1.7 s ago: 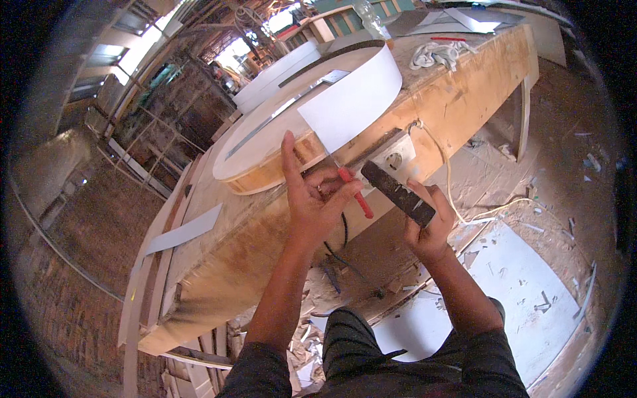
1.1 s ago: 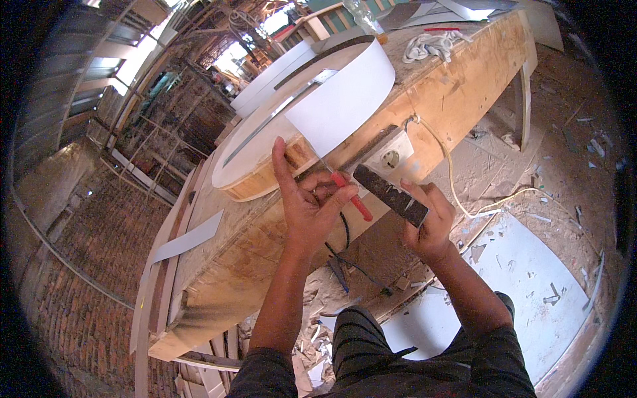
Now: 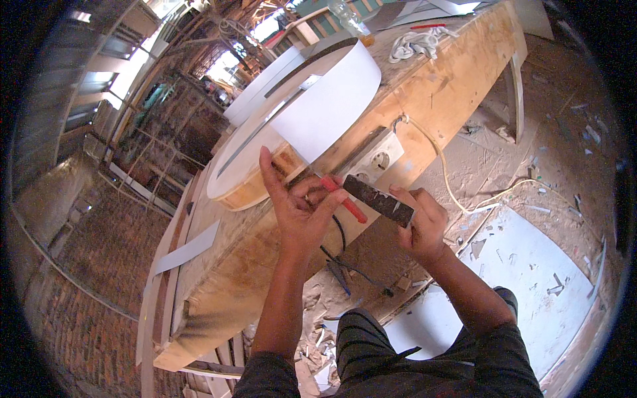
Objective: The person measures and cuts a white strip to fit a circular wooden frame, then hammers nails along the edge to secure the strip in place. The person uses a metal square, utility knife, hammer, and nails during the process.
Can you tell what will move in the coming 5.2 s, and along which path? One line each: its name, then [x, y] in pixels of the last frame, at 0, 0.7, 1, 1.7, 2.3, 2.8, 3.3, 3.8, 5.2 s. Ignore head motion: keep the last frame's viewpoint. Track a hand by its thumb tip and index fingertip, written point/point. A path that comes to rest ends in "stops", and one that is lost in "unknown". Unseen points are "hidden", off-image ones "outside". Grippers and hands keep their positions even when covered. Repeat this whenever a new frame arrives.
red utility knife: [334, 189] [333, 187] [361, 213] [340, 181] [340, 180] [364, 230] [412, 194] [390, 200] [351, 190]
hammer with dark handle: [381, 202] [379, 202] [347, 187] [367, 171] [396, 164] [433, 240] [453, 226] [436, 227] [412, 222]
left hand: [340, 191]/[261, 153] [338, 191]/[261, 153] [339, 190]/[267, 150] [350, 187]/[284, 142] [354, 185]/[284, 141] [375, 237]/[301, 195] [323, 213]/[273, 171] [290, 174]/[275, 139] [363, 209]/[348, 189]
right hand: [405, 208]/[396, 187] [400, 206]/[390, 183] [385, 192]/[365, 166] [387, 181]/[371, 159] [397, 179]/[391, 159] [379, 261]/[391, 240] [408, 223]/[416, 218] [391, 225]/[398, 217] [364, 215]/[370, 206]

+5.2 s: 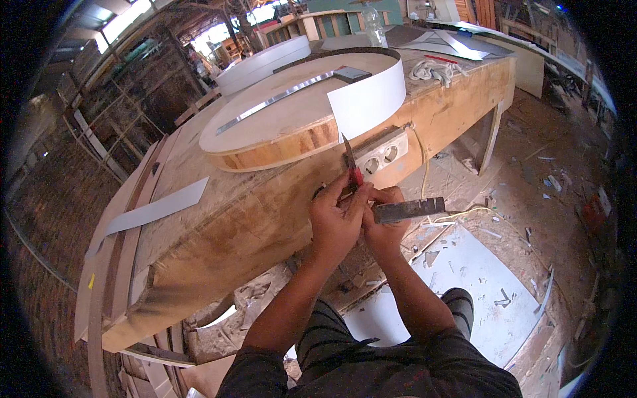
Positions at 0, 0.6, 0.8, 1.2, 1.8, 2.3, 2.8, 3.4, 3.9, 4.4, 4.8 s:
red utility knife: [355, 173] [358, 172] [355, 166] [355, 166] [351, 168] [347, 160] [347, 159] [347, 159] [347, 159] [347, 157] [352, 165]
hammer with dark handle: [403, 212] [414, 176] [417, 171] [422, 179] [412, 170] [395, 163] [398, 160] [398, 160] [398, 158] [398, 156] [417, 159]
left hand: [368, 191]/[354, 172] [366, 181]/[334, 155] [366, 176]/[334, 152] [365, 177]/[333, 150] [360, 180]/[330, 157] [356, 179]/[326, 150] [357, 176]/[331, 153] [355, 177]/[329, 151] [357, 176]/[331, 153] [358, 175]/[333, 152] [361, 174]/[335, 165]
right hand: [360, 199]/[367, 192] [372, 174]/[374, 164] [395, 169]/[388, 170] [419, 173]/[402, 181] [364, 171]/[369, 163] [349, 164]/[351, 160] [350, 160]/[353, 158] [350, 161]/[352, 159] [350, 161]/[352, 158] [350, 160]/[353, 155] [404, 170]/[403, 164]

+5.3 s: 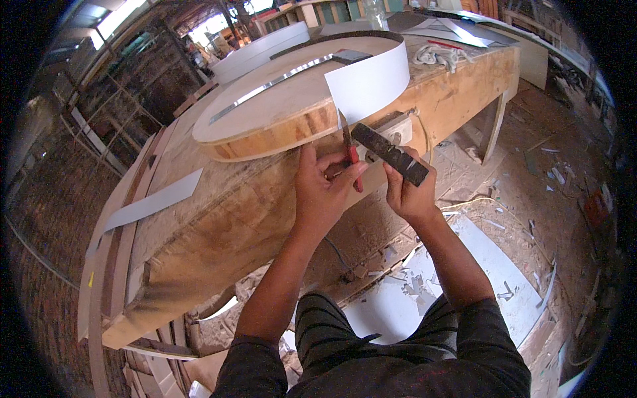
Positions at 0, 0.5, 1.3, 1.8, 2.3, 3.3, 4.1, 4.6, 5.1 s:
hammer with dark handle: [392, 158] [394, 157] [382, 155] [395, 163] [397, 159] [383, 155] [396, 165] [374, 146] [417, 164]
left hand: [362, 164]/[335, 146] [362, 165]/[354, 156] stops
right hand: [387, 159]/[390, 155] [387, 161]/[391, 153] [385, 159]/[391, 153] [390, 162]/[395, 156] [390, 161]/[394, 155] [384, 158]/[389, 150] [387, 162]/[391, 153] [386, 156]/[392, 142] [402, 163]/[403, 150]

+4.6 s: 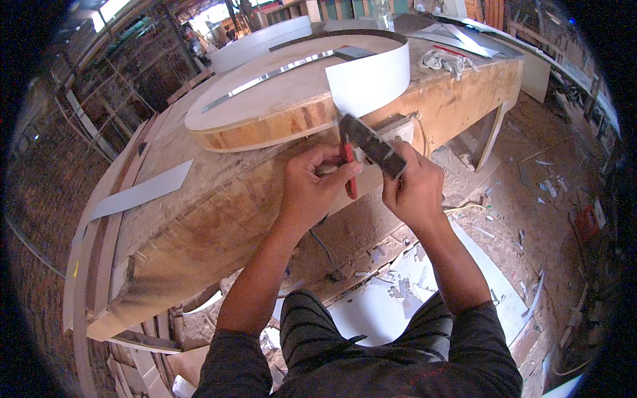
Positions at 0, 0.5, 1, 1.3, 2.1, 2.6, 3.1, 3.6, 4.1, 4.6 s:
red utility knife: [347, 154] [347, 154] [330, 245] [295, 248] [382, 184] [344, 154] [340, 163] [341, 158] [339, 156] [341, 148]
hammer with dark handle: [376, 149] [420, 171] [455, 144] [441, 45] [457, 64] stops
left hand: [356, 168]/[348, 159] [357, 170]/[350, 162] [334, 256]/[332, 243] [303, 265]/[302, 245] [371, 207]/[352, 169] [303, 137]/[291, 74] [293, 133]/[291, 84] [289, 135]/[291, 84] stops
right hand: [386, 160]/[392, 146] [402, 168]/[404, 154] [453, 144]/[448, 136] [445, 51]/[445, 47] [371, 214]/[362, 176] [342, 172]/[355, 146] [339, 180]/[354, 152] [340, 177]/[354, 150] [338, 174]/[351, 148] [342, 167]/[355, 141]

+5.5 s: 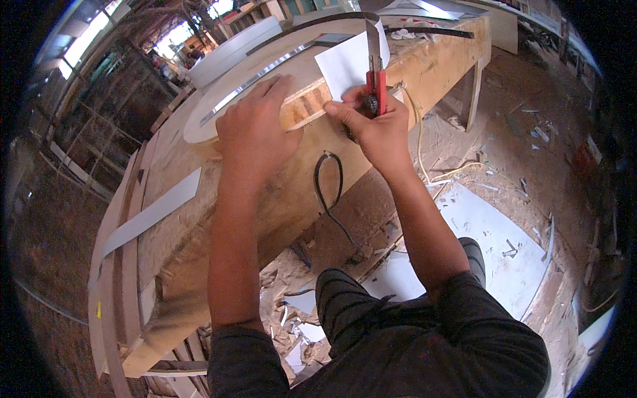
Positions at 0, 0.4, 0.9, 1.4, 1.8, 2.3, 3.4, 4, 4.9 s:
red utility knife: [376, 78] [369, 78] [349, 83] [415, 125] [363, 136] [359, 135] [359, 131] [355, 132] [357, 138]
right hand: [327, 107]/[344, 101] [337, 112]/[346, 104] [336, 103]/[342, 103] [404, 133]/[401, 131] [359, 158]/[368, 135] [355, 154]/[362, 132] [354, 154]/[364, 133] stops

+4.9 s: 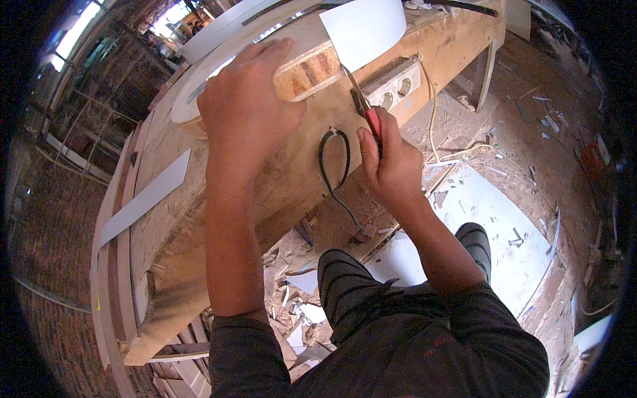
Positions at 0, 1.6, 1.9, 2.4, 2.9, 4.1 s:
red utility knife: [368, 113] [354, 115] [358, 117] [404, 93] [367, 106] [421, 206]
right hand: [360, 133]/[371, 109] [357, 132]/[365, 102] [362, 135]/[371, 107] [383, 102]/[382, 99] [365, 115]/[372, 111] [413, 211]/[419, 214]

